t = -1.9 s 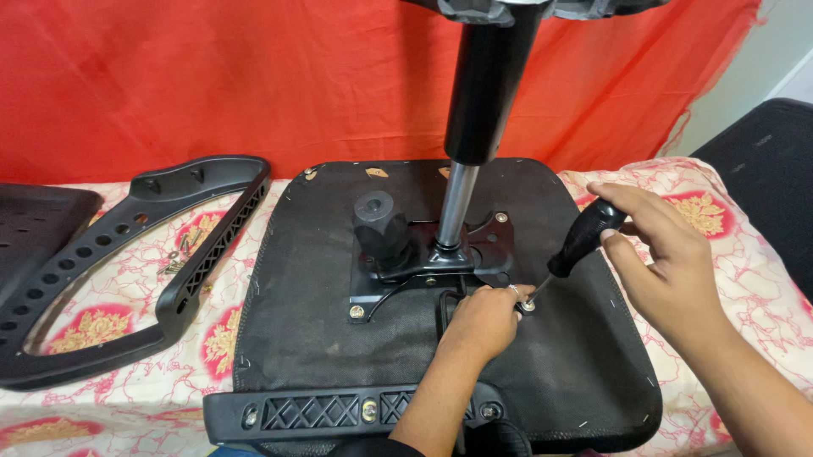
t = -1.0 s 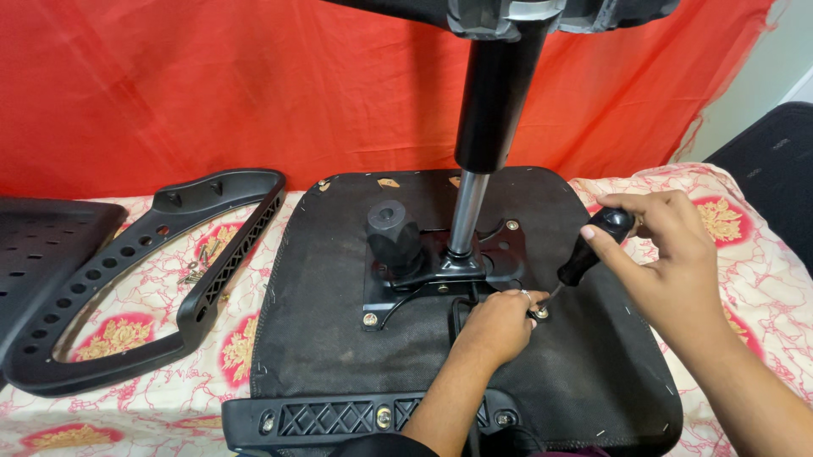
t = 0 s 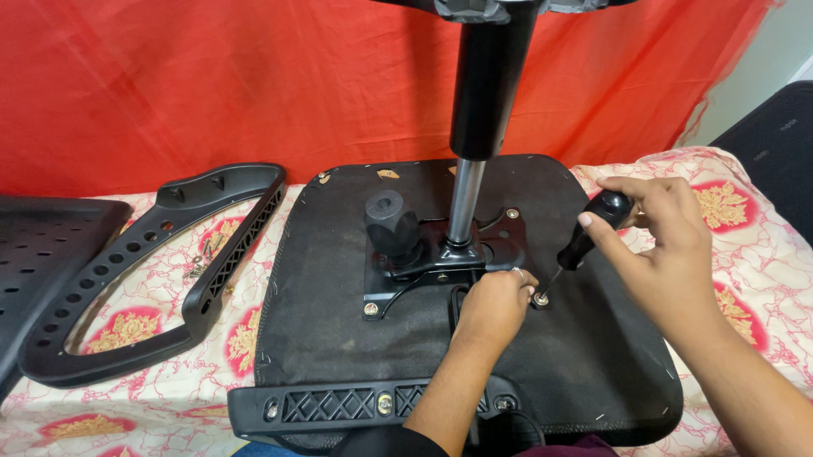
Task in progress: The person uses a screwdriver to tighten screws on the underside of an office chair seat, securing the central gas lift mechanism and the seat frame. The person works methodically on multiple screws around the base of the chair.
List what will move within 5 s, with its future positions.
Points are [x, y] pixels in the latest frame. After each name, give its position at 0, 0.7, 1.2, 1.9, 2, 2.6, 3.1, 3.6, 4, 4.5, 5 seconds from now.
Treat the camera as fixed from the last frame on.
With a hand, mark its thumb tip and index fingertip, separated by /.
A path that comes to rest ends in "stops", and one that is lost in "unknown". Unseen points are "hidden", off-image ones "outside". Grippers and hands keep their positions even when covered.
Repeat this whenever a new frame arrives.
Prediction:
black-handled screwdriver: [583, 240] [582, 236] [586, 234] [571, 233] [572, 232] [565, 232] [568, 227] [583, 223] [588, 230] [580, 234] [575, 235]
right hand: [586, 222]/[608, 182] [598, 218]/[604, 178] [593, 216]/[601, 176] [580, 220]/[574, 169] [585, 218]/[575, 169] [571, 215]/[567, 171] [573, 208]/[574, 164] [590, 205]/[595, 160] [590, 208]/[607, 172] [577, 218]/[595, 180] [576, 221]/[589, 179]

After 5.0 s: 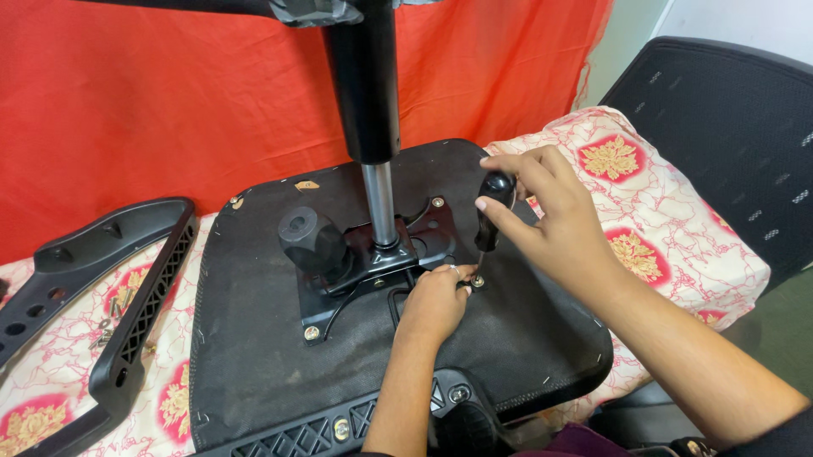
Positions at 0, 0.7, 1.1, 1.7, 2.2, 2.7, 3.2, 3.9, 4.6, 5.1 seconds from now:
right hand: [487, 208]/[491, 166] [483, 212]/[487, 171] [480, 215]/[479, 172] [470, 218]/[475, 181] [480, 216]/[483, 177] [491, 229]/[484, 187] [493, 235]/[483, 189] [481, 234]/[478, 195] [484, 228]/[486, 193] [492, 217]/[490, 182]

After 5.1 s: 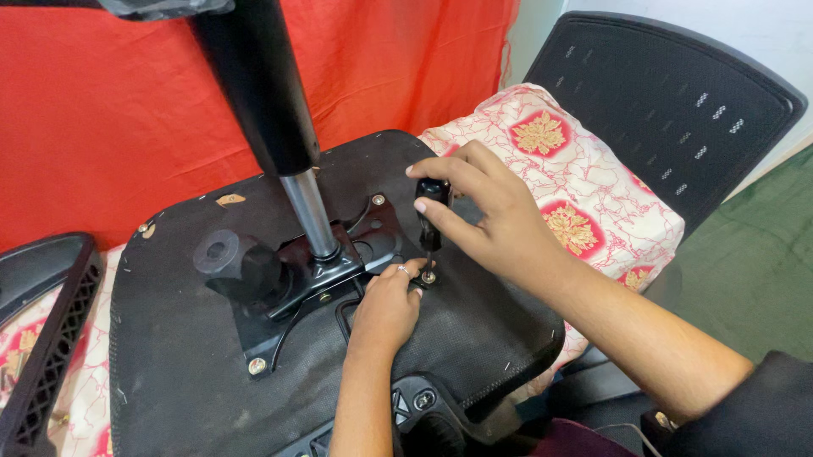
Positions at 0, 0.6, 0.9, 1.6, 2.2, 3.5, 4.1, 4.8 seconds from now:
black-handled screwdriver: [431, 223] [426, 227] [414, 234] [409, 238] [420, 224] [422, 229] [418, 236] [425, 229]
right hand: [425, 211]/[418, 175] [422, 209]/[412, 167] [424, 211]/[397, 177] [411, 218]/[390, 185] [418, 200]/[406, 162] [424, 212]/[413, 173] [421, 220]/[403, 180] [418, 211]/[417, 173]

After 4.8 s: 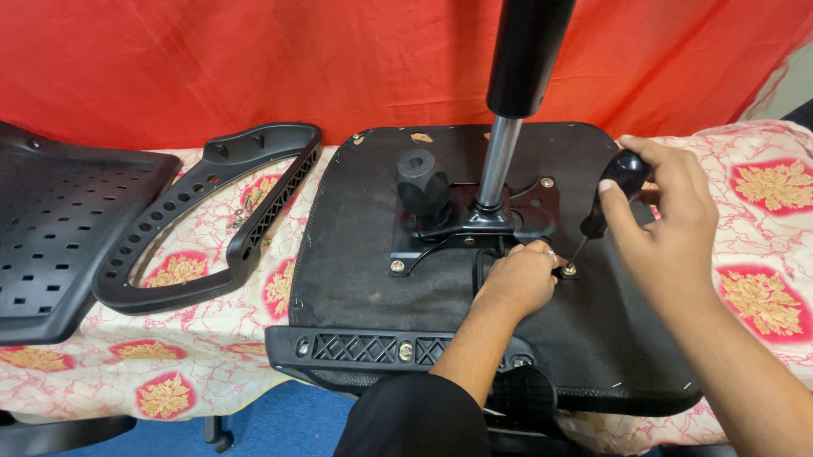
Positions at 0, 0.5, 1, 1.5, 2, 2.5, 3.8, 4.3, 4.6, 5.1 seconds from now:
right hand: [607, 184]/[626, 146] [615, 181]/[626, 141] [627, 181]/[632, 139] [611, 189]/[612, 146] [611, 188]/[617, 147] [627, 187]/[631, 144] [617, 176]/[636, 137] [615, 183]/[625, 143] [612, 188]/[618, 139] [620, 190]/[644, 139]

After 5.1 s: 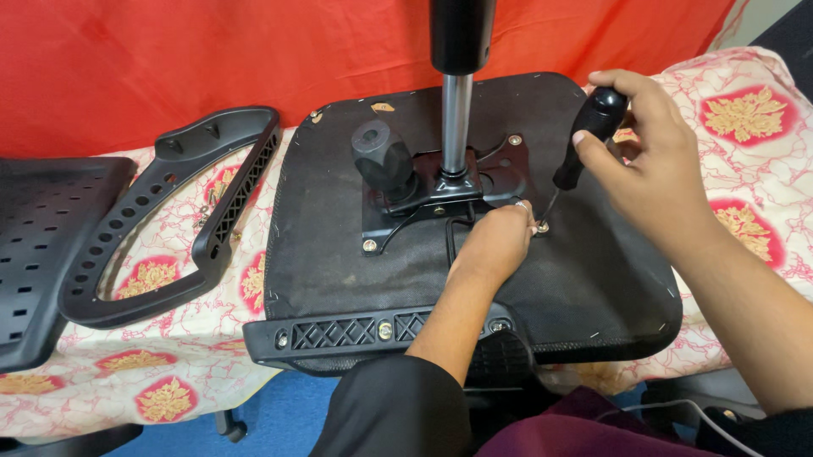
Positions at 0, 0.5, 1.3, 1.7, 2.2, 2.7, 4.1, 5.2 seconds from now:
black-handled screwdriver: [581, 150] [608, 129] [546, 67] [544, 68] [544, 67] [537, 65] [535, 56] [533, 44]
left hand: [531, 223]/[527, 225] [539, 234]/[542, 209] [538, 242]/[540, 224] [538, 243]/[538, 225] [537, 244]/[539, 224] [538, 244]/[539, 226] [540, 242]/[541, 225] [544, 137]/[552, 80]
right hand: [579, 140]/[599, 81] [611, 105]/[657, 55] [548, 48]/[572, 7] [544, 49]/[562, 2] [544, 51]/[563, 2] [540, 45]/outside [534, 25]/outside [529, 7]/outside

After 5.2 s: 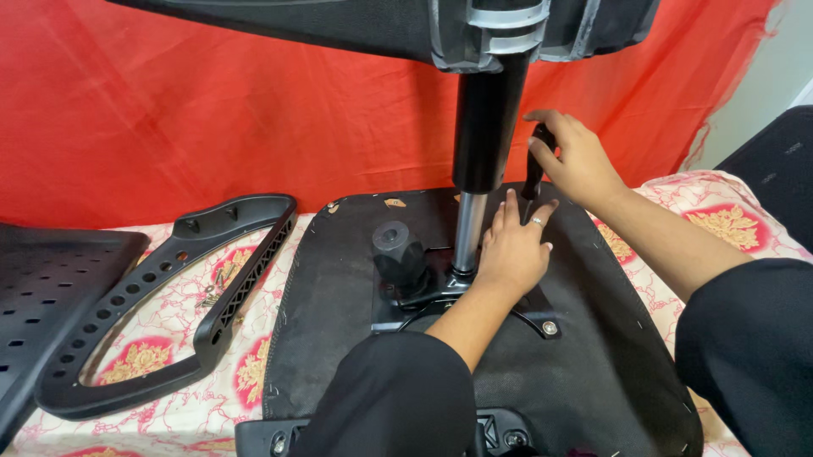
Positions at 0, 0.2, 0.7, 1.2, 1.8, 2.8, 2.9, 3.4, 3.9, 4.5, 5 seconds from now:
left hand: [548, 247]/[552, 199] [539, 251]/[557, 201] [539, 245]/[533, 192] [538, 250]/[530, 200] [538, 253]/[528, 202] [534, 258]/[526, 207] [532, 258]/[527, 207] [533, 259]/[526, 208] stops
right hand: [532, 143]/[532, 118] [530, 144]/[547, 125] [518, 155]/[523, 125] [529, 153]/[524, 121] [530, 146]/[528, 116] [520, 151]/[526, 120] stops

